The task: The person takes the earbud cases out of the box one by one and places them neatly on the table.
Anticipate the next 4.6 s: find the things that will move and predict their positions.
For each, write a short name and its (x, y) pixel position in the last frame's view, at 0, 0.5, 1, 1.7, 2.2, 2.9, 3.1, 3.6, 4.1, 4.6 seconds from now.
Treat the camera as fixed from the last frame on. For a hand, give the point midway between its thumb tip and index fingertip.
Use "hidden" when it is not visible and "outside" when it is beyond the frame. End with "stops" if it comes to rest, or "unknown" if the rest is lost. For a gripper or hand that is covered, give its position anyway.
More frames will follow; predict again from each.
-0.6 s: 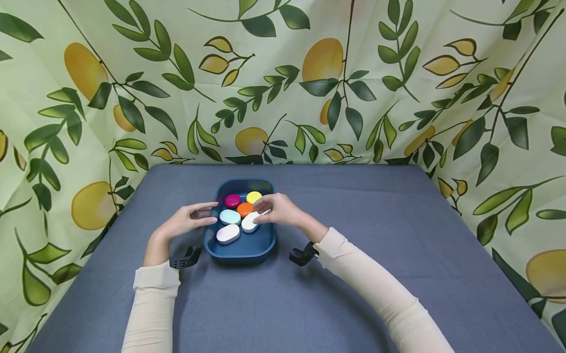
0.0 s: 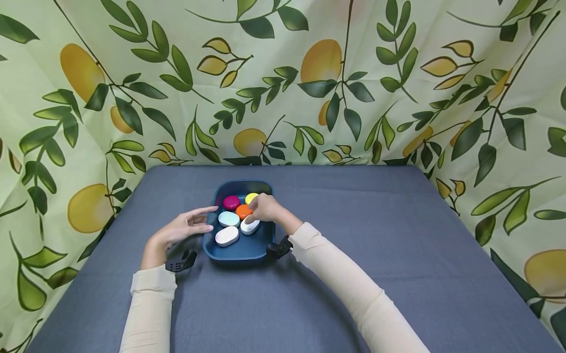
white oval earbud case: (249, 226) (248, 229) (249, 230) (247, 230) (240, 232) (235, 231) (235, 226) (254, 211) (289, 199) (292, 202)
right hand: (248, 217) (252, 226) (246, 222) (254, 221) (251, 233) (246, 230) (243, 224) (262, 207) (299, 196) (302, 198)

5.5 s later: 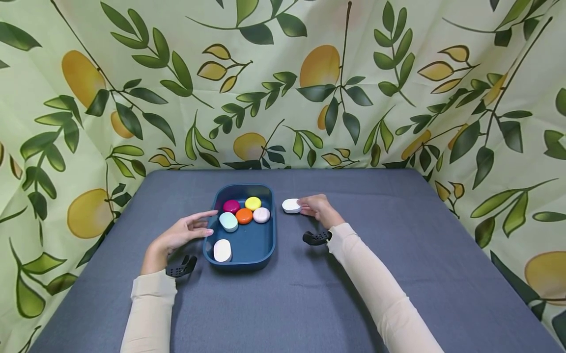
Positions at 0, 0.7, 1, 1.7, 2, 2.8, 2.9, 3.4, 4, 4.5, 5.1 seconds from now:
right hand: (301, 203) (303, 205) (304, 200) (279, 206) (265, 214) (230, 242) (228, 242) (224, 249) (225, 253) (228, 256) (231, 249)

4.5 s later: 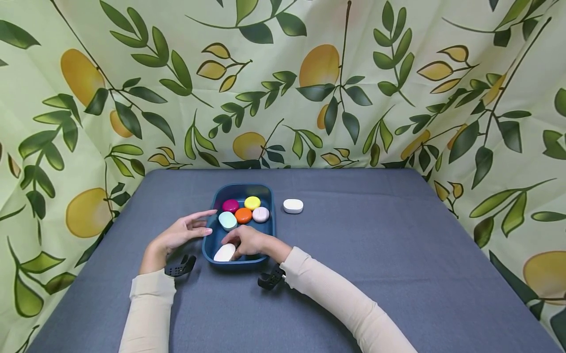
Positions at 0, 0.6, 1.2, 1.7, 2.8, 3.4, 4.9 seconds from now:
pale pink oval earbud case: (225, 253) (226, 245) (241, 232) (265, 216) (314, 207) stops
right hand: (227, 255) (231, 248) (245, 234) (271, 219) (320, 209) (321, 207) (303, 192)

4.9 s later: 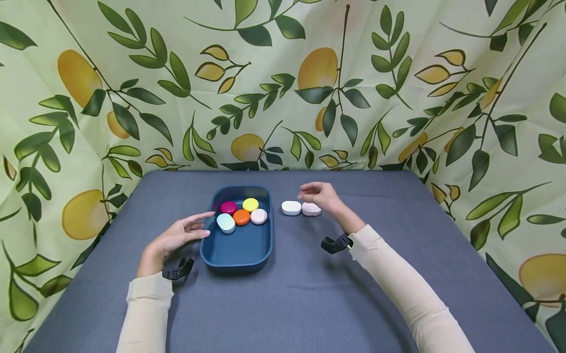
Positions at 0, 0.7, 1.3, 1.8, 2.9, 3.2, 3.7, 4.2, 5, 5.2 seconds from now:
light blue oval earbud case: (225, 223) (225, 223) (225, 223) (226, 222) (223, 226) (223, 235) (225, 235) (231, 233) (268, 220) (283, 216)
right hand: (302, 194) (254, 215) (234, 228) (230, 233) (224, 232) (221, 238) (226, 241) (232, 236) (272, 224) (287, 221)

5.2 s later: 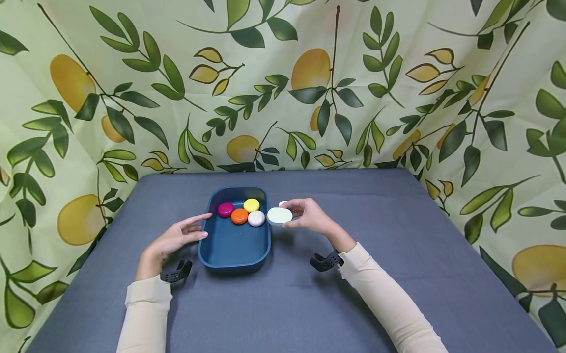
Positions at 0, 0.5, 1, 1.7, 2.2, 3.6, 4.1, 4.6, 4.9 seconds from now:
light blue oval earbud case: (279, 216) (307, 214) (335, 206) (332, 207) stops
left hand: (208, 226) (208, 225) (207, 225) (208, 225) (208, 226) (208, 226) (209, 229) (210, 237) (211, 237)
right hand: (283, 220) (312, 216) (341, 208) (338, 208) (334, 208) (276, 190) (236, 199) (228, 207) (227, 211)

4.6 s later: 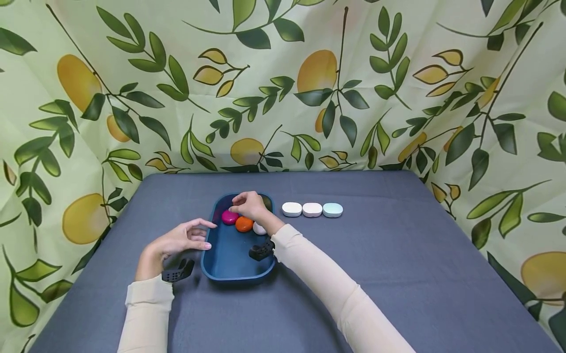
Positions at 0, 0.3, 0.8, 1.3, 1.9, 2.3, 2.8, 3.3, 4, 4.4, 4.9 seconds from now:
magenta round earbud case: (230, 217) (230, 217) (230, 218) (230, 221) (229, 224) (226, 221) (230, 217) (242, 214) (280, 218) (291, 225) (295, 227)
right hand: (232, 208) (231, 212) (230, 221) (228, 223) (228, 225) (226, 222) (229, 219) (244, 217) (282, 221) (294, 226) (297, 229)

